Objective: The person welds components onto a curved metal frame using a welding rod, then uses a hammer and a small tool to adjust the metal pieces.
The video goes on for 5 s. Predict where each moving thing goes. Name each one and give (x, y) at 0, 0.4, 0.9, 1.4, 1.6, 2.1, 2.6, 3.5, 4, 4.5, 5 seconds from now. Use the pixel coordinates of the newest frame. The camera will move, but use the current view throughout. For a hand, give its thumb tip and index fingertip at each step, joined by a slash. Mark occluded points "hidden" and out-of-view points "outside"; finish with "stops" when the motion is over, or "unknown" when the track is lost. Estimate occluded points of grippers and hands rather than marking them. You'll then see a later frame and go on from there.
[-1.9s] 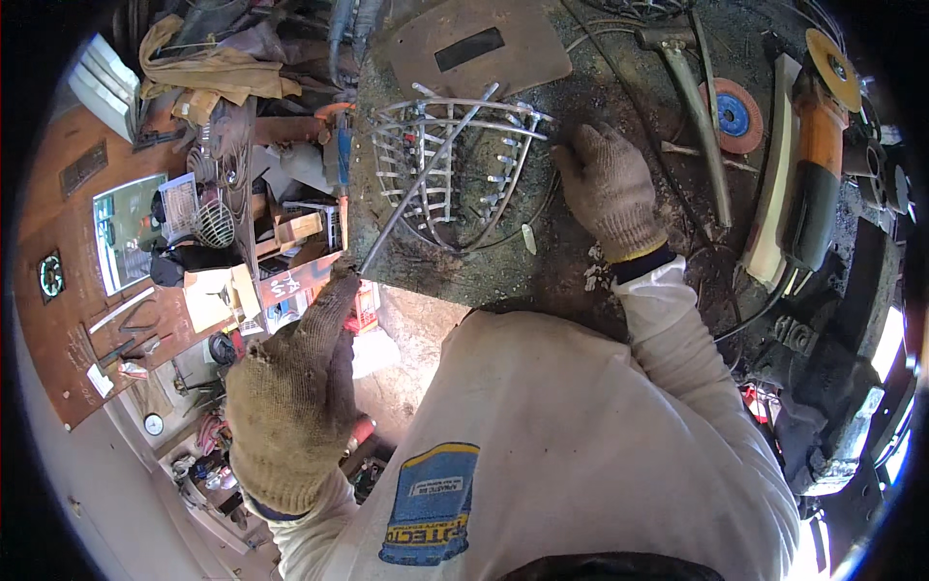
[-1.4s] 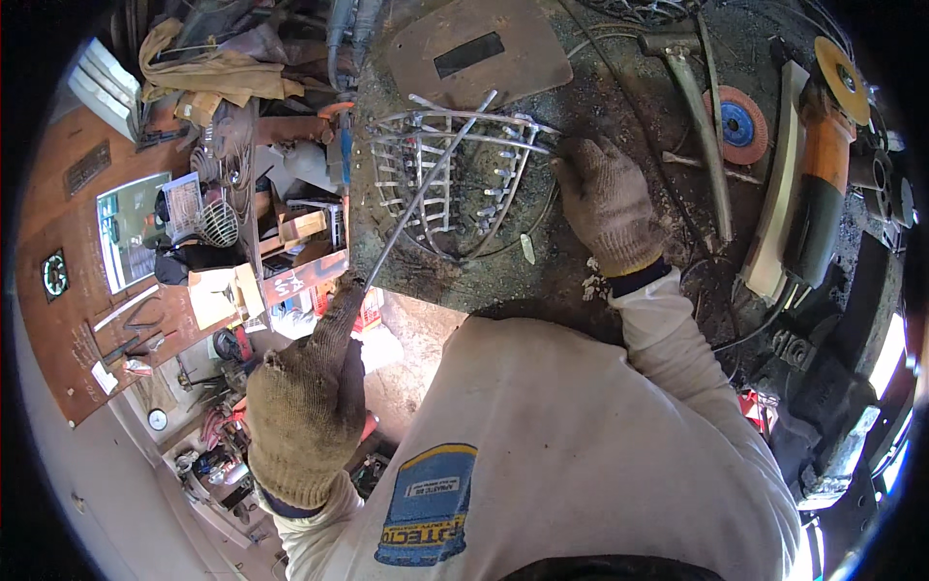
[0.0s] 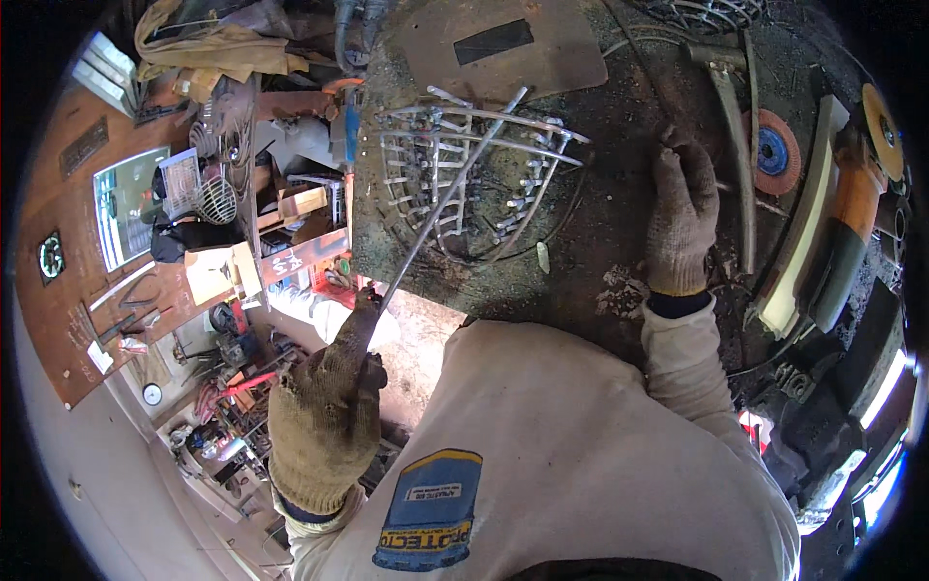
long thin metal rod: (447, 196) (440, 186) (438, 184) (437, 185) (441, 181) (445, 193) (450, 192) (435, 183) (433, 210) (445, 161) (435, 213)
welding electrode holder with electrode: hidden hidden hidden hidden hidden hidden hidden hidden (766, 499) (766, 499) (782, 490)
left hand: (363, 378)/(364, 307) (352, 378)/(351, 312) (346, 366)/(355, 303) (346, 370)/(352, 305) (347, 363)/(357, 296) (342, 387)/(351, 309) (340, 393)/(361, 301) (349, 343)/(349, 279) (350, 335)/(355, 283) (331, 254)/(348, 213) (355, 270)/(362, 233)
right hand: (662, 153)/(660, 131) (659, 150)/(662, 124) (575, 175)/(580, 135) (605, 161)/(607, 124) (645, 146)/(638, 120) (651, 145)/(646, 124) (641, 154)/(639, 129) (667, 130)/(652, 110) (706, 294)/(701, 253) (712, 439)/(738, 448) (772, 440)/(776, 442)

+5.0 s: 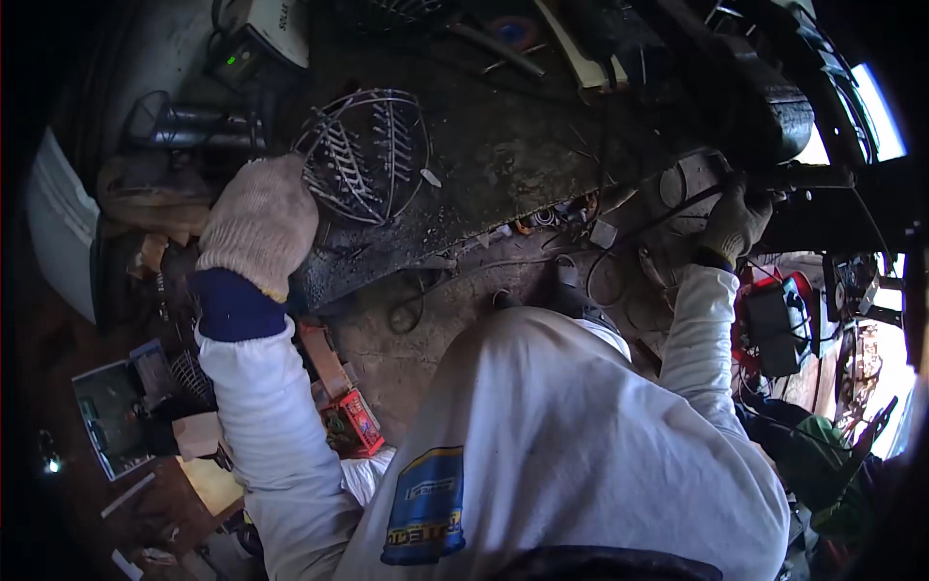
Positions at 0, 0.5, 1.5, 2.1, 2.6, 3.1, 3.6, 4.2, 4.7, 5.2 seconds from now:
welding electrode holder with electrode: (791, 179) (794, 178) hidden (634, 19) (645, 68) (639, 78) (633, 77) (656, 14) outside outside
left hand: (291, 181)/(293, 170) (303, 182)/(298, 183) (314, 177)/(314, 174) (289, 221)/(288, 176) (280, 252)/(279, 215) (291, 249)/(285, 185) (290, 255)/(284, 187) (288, 247)/(285, 204) (297, 216)/(295, 193) (292, 229)/(290, 196)
right hand: (737, 169)/(748, 176) (735, 160)/(746, 170) (750, 5)/outside (673, 58)/(658, 46) (681, 103)/(664, 82) (674, 106)/(659, 87) (667, 104)/(652, 86) (683, 67)/(672, 48) unknown

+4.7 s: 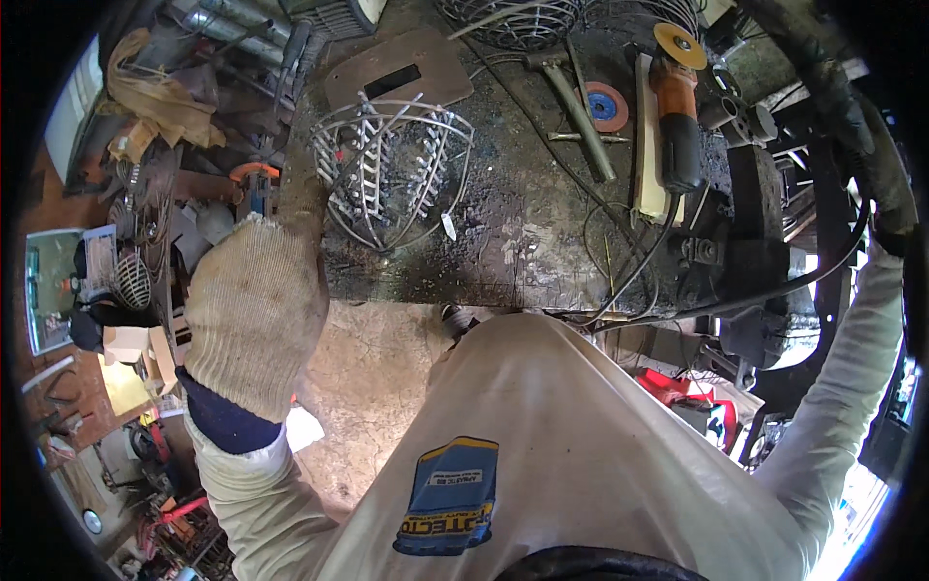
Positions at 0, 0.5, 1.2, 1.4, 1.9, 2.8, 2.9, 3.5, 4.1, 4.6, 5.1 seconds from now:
welding electrode holder with electrode: (816, 65) (727, 61) (711, 62) stops
left hand: (291, 254)/(296, 225) (282, 270)/(288, 229) (277, 283)/(282, 224) (274, 278)/(289, 225) (274, 260)/(288, 219) (272, 285)/(269, 253) (271, 287)/(270, 256) (274, 261)/(286, 218) (268, 290)/(262, 247) (278, 290)/(279, 251) (271, 279)/(281, 235)
right hand: (833, 109)/(828, 85) (762, 96)/(751, 70) (735, 104)/(723, 78) (744, 99)/(727, 65) (737, 90)/(722, 69) (741, 96)/(727, 67) (743, 97)/(727, 66) (742, 87)/(726, 61) (751, 89)/(735, 65) (740, 82)/(723, 67) (735, 92)/(719, 70)

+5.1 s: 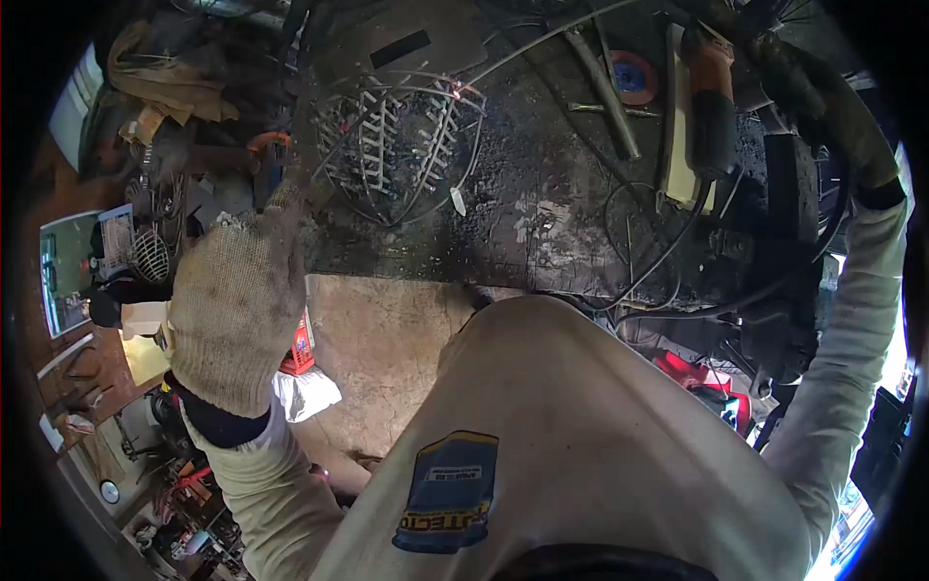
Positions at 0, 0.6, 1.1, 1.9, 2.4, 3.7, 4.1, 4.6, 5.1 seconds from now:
welding electrode holder with electrode: (758, 44) (760, 45) (763, 47) (767, 53) hidden (775, 55) (771, 54) stops
left hand: (270, 252)/(279, 208) (269, 239)/(270, 208) (272, 256)/(274, 218) (275, 247)/(287, 201) (274, 232)/(294, 187) (243, 253)/(242, 213) (265, 256)/(274, 215) (273, 253)/(288, 198) (268, 252)/(272, 219)

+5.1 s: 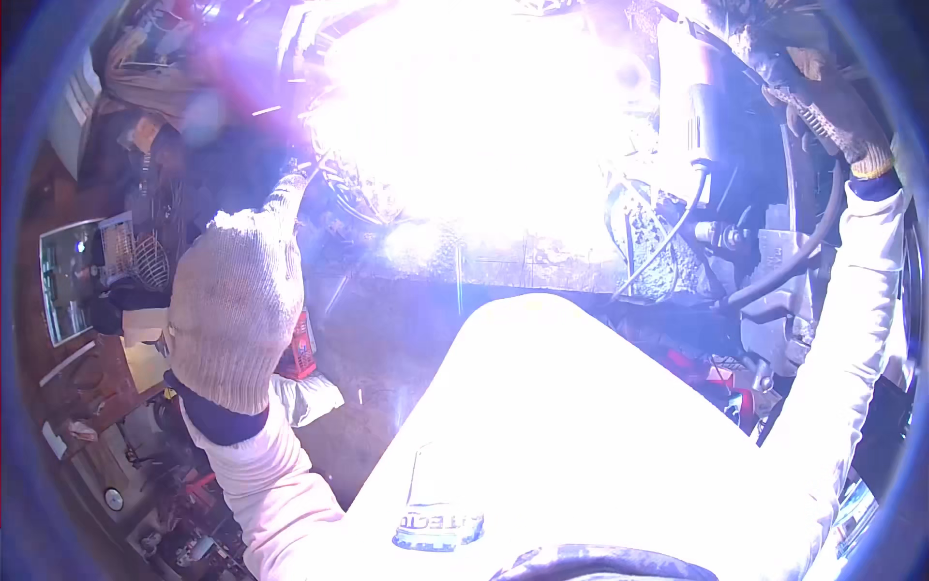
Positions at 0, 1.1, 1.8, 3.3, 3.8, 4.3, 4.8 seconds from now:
welding electrode holder with electrode: (752, 41) (750, 39) hidden (750, 44) (785, 51) (819, 62) (787, 59)
left hand: (268, 248)/(272, 217) (277, 236)/(288, 195) (270, 227)/(258, 198) (278, 239)/(278, 217) (271, 240)/(267, 202) (278, 226)/(280, 198) (277, 221)/(289, 175)
right hand: (771, 57)/(753, 40) (770, 66)/(759, 51) (775, 58)/(762, 50) (774, 61)/(759, 45) (785, 73)/(769, 52) (811, 95)/(793, 66) (805, 99)/(789, 64)

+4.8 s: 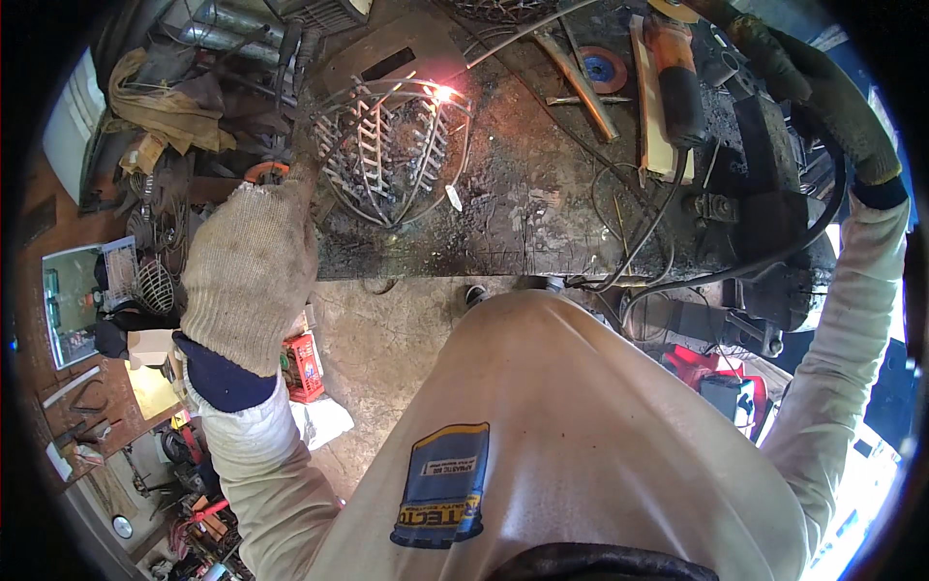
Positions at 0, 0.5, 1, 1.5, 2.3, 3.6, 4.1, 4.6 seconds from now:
long thin metal rod: (363, 118) (361, 119) (361, 116) (363, 117) (365, 117) (354, 103) (337, 113) (320, 105)
welding electrode holder with electrode: (745, 32) (718, 33) (713, 34) (712, 36) (790, 50) (822, 361) (808, 349) (791, 350)
left hand: (289, 216)/(302, 171) (296, 216)/(300, 181) (294, 220)/(298, 186) (290, 221)/(301, 176) (294, 223)/(296, 179) (244, 174)/(271, 139) (239, 182)/(264, 145) (194, 159)/(219, 135)
right hand: (765, 64)/(748, 38) (742, 63)/(721, 31) (734, 63)/(719, 30) (738, 60)/(729, 51) (822, 88)/(797, 72) (820, 335)/(825, 358) (790, 328)/(808, 361) (766, 323)/(780, 336)

